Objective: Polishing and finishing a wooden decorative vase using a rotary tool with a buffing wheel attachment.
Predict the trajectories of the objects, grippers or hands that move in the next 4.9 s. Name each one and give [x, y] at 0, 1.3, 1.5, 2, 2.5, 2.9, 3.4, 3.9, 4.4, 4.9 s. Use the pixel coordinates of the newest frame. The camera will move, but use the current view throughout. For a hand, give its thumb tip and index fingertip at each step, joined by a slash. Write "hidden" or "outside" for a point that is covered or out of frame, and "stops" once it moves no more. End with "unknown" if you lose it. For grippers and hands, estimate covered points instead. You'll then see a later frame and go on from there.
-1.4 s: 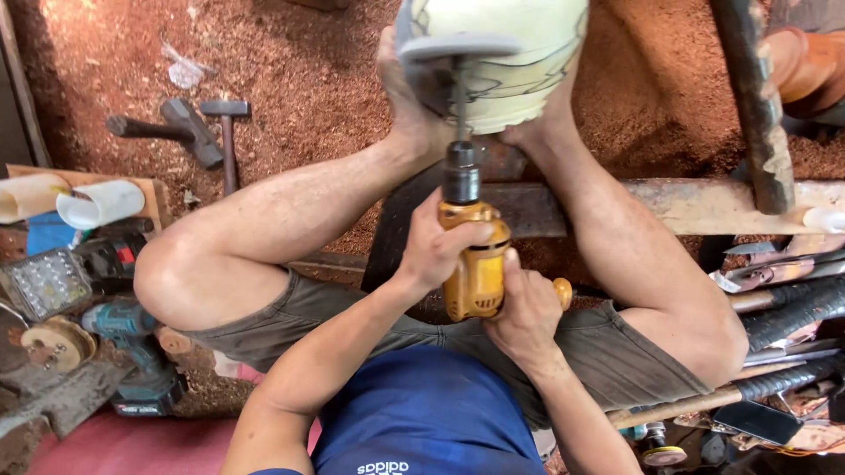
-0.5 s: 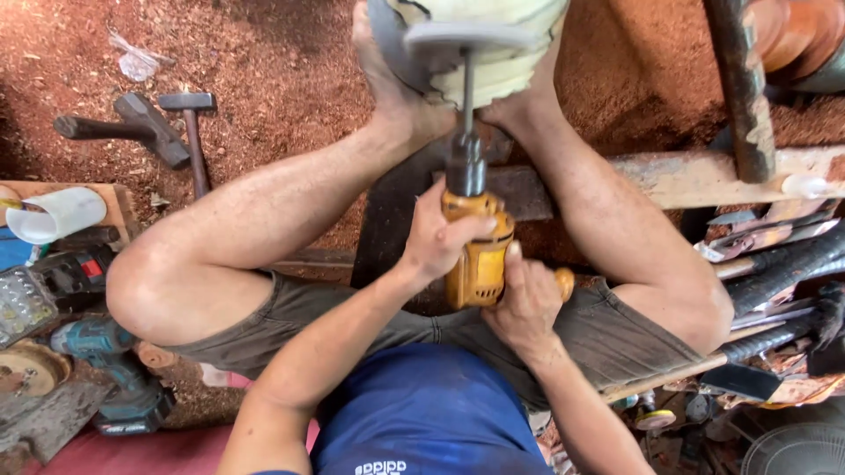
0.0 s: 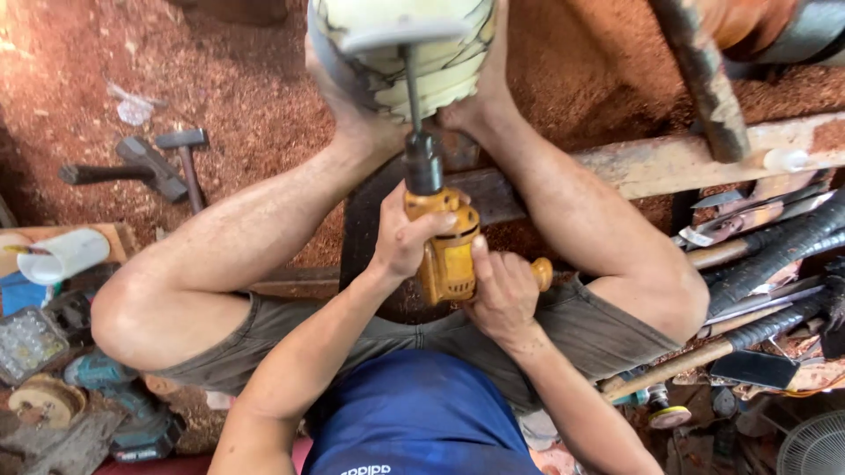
yellow drill with sanding disc: [437, 211] [502, 183] [498, 193] [493, 199] [431, 217] [438, 216] [406, 223] [451, 218] [484, 201] [449, 217]
left hand: [448, 221]/[443, 199] [521, 194]/[510, 177] [518, 201]/[508, 186] [515, 203]/[501, 188] [448, 220]/[439, 198] [459, 215]/[448, 194] [423, 227]/[420, 208] [468, 223]/[460, 205] [493, 208]/[483, 196] [460, 222]/[452, 210]
right hand: [453, 283]/[482, 244] [491, 257]/[540, 224] [490, 268]/[537, 230] [482, 273]/[530, 235] [449, 272]/[478, 246] [460, 267]/[487, 239] [440, 277]/[456, 242] [456, 276]/[488, 249] [472, 277]/[516, 240] [465, 287]/[485, 246]

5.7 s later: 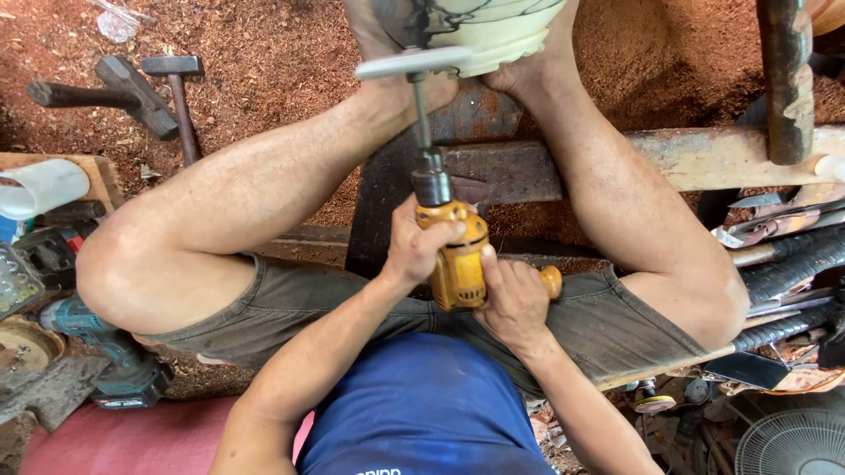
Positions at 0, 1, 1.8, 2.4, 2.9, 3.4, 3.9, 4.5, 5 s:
yellow drill with sanding disc: [445, 222] [450, 223] [507, 229] [505, 226] [537, 197] [430, 211] [438, 211] [440, 214] [458, 212]
left hand: [461, 225]/[461, 204] [464, 230]/[465, 212] [523, 237]/[515, 219] [523, 228]/[512, 209] [549, 212]/[536, 191] [447, 213]/[443, 199] [453, 215]/[449, 198] [457, 216]/[452, 197] [474, 217]/[469, 192]
right hand: [484, 282]/[492, 246] [495, 293]/[498, 248] [521, 297]/[552, 262] [504, 288]/[540, 258] [496, 279]/[560, 255] [451, 278]/[470, 246] [439, 278]/[474, 247] [452, 276]/[480, 247] [457, 268]/[493, 249]

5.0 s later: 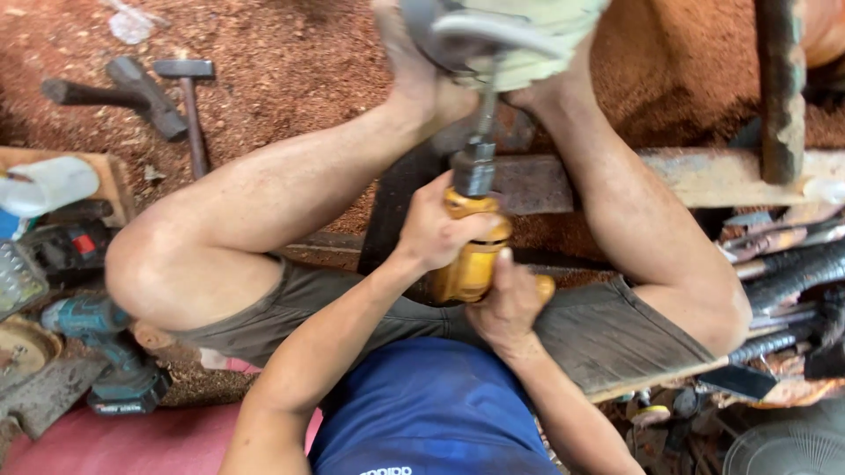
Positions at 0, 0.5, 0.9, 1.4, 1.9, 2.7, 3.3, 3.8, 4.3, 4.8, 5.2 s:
yellow drill with sanding disc: [473, 214] [463, 214] [454, 207] [449, 190] [462, 195] [487, 225] [495, 233] [495, 237] [502, 242] stops
left hand: [490, 219]/[485, 195] [476, 213]/[474, 204] [468, 207]/[471, 199] [461, 187]/[463, 175] [476, 193]/[477, 187] [498, 227]/[498, 215] [507, 232]/[505, 218] [509, 237]/[506, 227] [517, 242]/[515, 230] stops
right hand: [468, 270]/[508, 250] [499, 278]/[502, 243] [501, 279]/[494, 234] [501, 254]/[491, 219] [506, 261]/[505, 230] [522, 301]/[522, 253] [527, 298]/[531, 258] [526, 303]/[530, 261] [527, 303]/[540, 267] stops

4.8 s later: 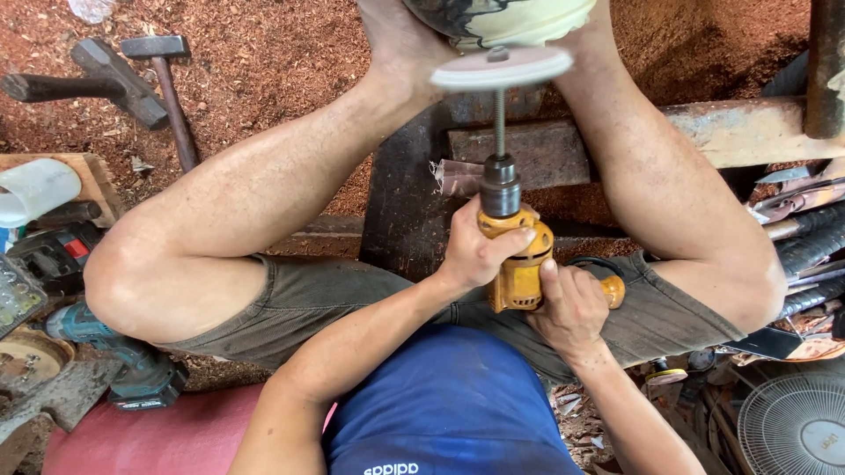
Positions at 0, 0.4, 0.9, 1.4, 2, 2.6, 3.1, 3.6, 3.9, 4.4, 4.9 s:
yellow drill with sanding disc: [508, 230] [502, 230] [484, 235] [488, 229] [347, 241] [333, 227] [338, 230] [340, 233] [338, 226] [341, 216] [351, 212]
cream and black wooden vase: [499, 18] [499, 18] [499, 18] [499, 18] outside outside outside outside outside outside outside
left hand: [526, 231]/[521, 216] [519, 230]/[515, 215] [499, 236]/[497, 221] [501, 232]/[501, 215] [352, 252]/[347, 222] [342, 239]/[337, 210] [346, 242]/[342, 213] [351, 242]/[350, 219] [349, 233]/[348, 214] [352, 222]/[352, 204] [360, 217]/[363, 195]
right hand: [528, 286]/[551, 257] [526, 288]/[544, 256] [519, 298]/[526, 258] [518, 289]/[526, 253] [483, 84]/[548, 74] [511, 86]/[546, 86] [463, 95]/[531, 83] [485, 84]/[538, 83] [495, 63]/[533, 60] [486, 53]/[529, 37] outside

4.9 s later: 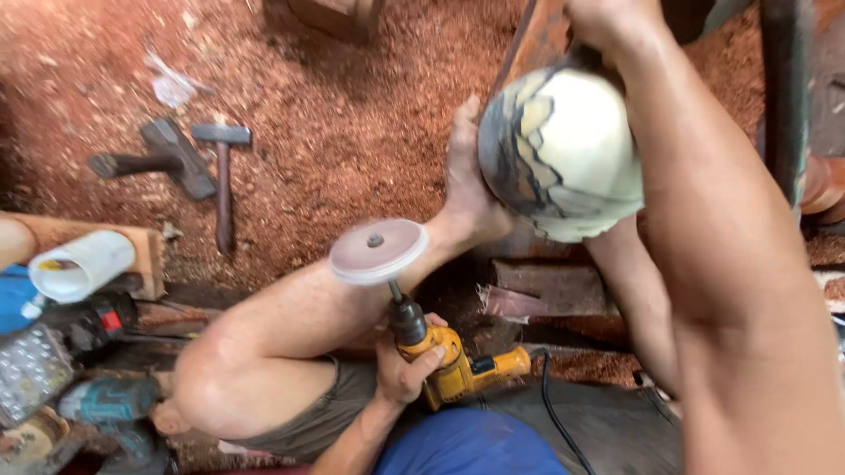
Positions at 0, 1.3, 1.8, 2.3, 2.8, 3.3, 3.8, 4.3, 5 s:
yellow drill with sanding disc: [426, 343] [422, 347] [443, 328] [517, 285] [510, 289] [512, 299] stops
cream and black wooden vase: [562, 150] [592, 168] [613, 192] stops
left hand: [437, 351]/[438, 327] [438, 351]/[440, 329] [462, 328]/[457, 318] [547, 288]/[530, 282] [544, 298]/[533, 285] [544, 306]/[530, 300] [542, 317]/[528, 309] [535, 322]/[520, 311] [534, 318]/[520, 305]
right hand: [572, 3]/[577, 7] [649, 51]/[664, 48] [559, 266]/[612, 198] [517, 387]/[562, 341] [516, 390]/[555, 342] [515, 404]/[556, 358] [507, 395]/[551, 364] [511, 394]/[548, 358] [513, 386]/[548, 357]

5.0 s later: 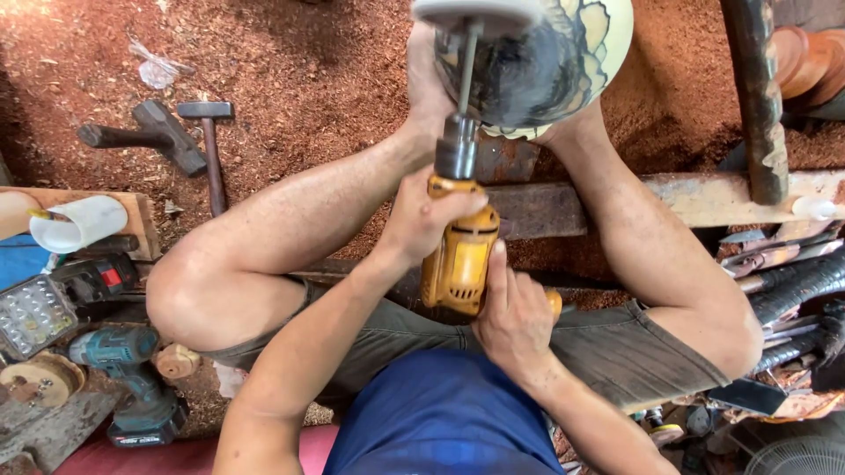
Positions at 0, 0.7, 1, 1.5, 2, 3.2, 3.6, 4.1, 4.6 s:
yellow drill with sanding disc: [458, 199] [460, 228] [467, 230] [471, 216] [472, 217] [463, 222] [466, 242] [468, 243] [478, 243]
left hand: [477, 203]/[468, 198] [481, 229]/[470, 222] [488, 229]/[481, 218] [497, 221]/[485, 212] [497, 216]/[485, 208] [485, 219]/[476, 212] [491, 243]/[489, 233] [493, 243]/[485, 228] [502, 243]/[496, 230]
right hand: [490, 297]/[505, 248] [481, 320]/[504, 271] [489, 322]/[511, 272] [493, 314]/[518, 265] [501, 316]/[521, 264] [491, 321]/[509, 268] [494, 327]/[508, 284] [491, 307]/[511, 276] [494, 312]/[521, 276]

